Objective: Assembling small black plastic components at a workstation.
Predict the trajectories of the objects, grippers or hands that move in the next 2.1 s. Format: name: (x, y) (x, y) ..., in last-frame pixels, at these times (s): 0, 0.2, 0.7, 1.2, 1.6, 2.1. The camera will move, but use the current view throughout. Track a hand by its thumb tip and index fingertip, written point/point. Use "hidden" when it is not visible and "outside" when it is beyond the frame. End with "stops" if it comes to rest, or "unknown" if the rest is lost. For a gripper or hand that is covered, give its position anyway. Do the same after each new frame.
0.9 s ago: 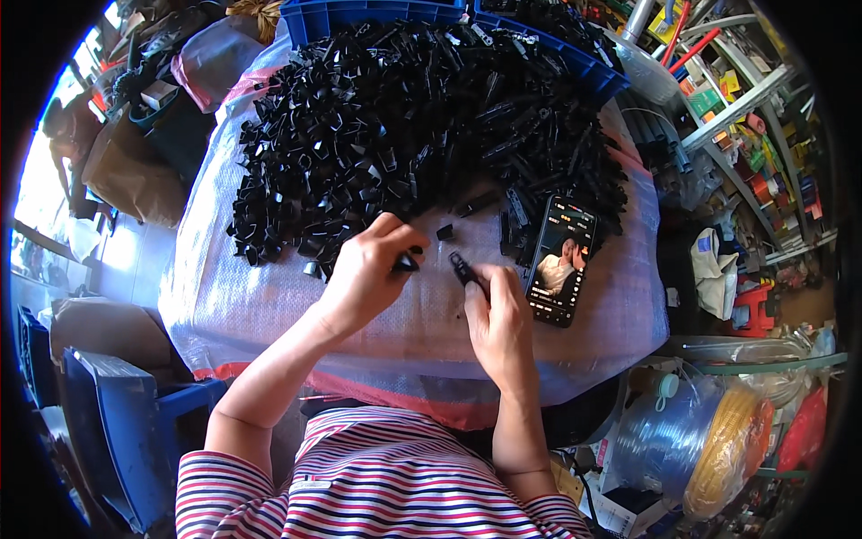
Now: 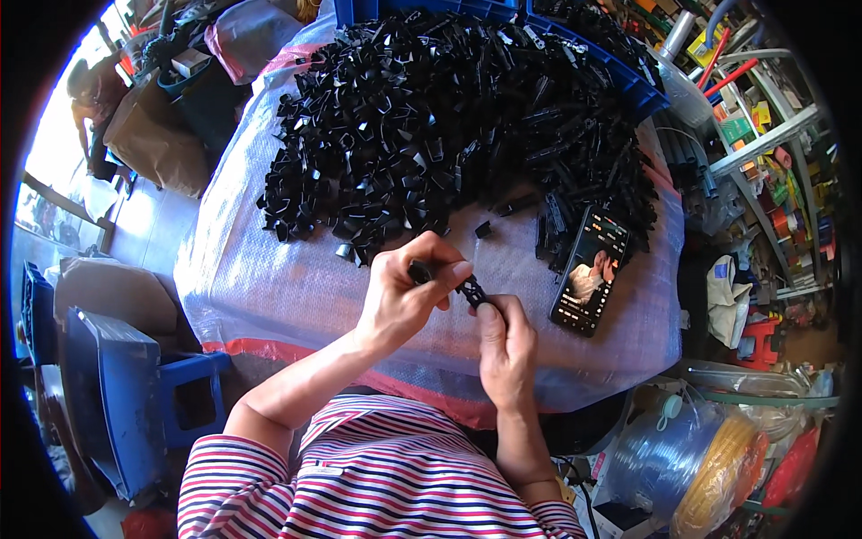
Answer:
bunch of black plastic parts: (422, 272) (412, 280) (440, 270) (424, 261) stops
long black plastic piece: (474, 294) (446, 266) hidden hidden hidden hidden
long black plastic piece: (516, 205) (516, 205) (505, 225) (513, 292) (498, 290) (498, 309)
left hand: (469, 275)/(460, 276) (456, 273)/(459, 266) (428, 262)/(440, 249) (459, 276)/(465, 262) (464, 274)/(468, 270) (461, 262)/(459, 259)
right hand: (485, 304)/(480, 307) (461, 288)/(459, 293) (508, 239)/(515, 225) (476, 292)/(493, 274) (480, 297)/(489, 276) (497, 320)/(496, 303)

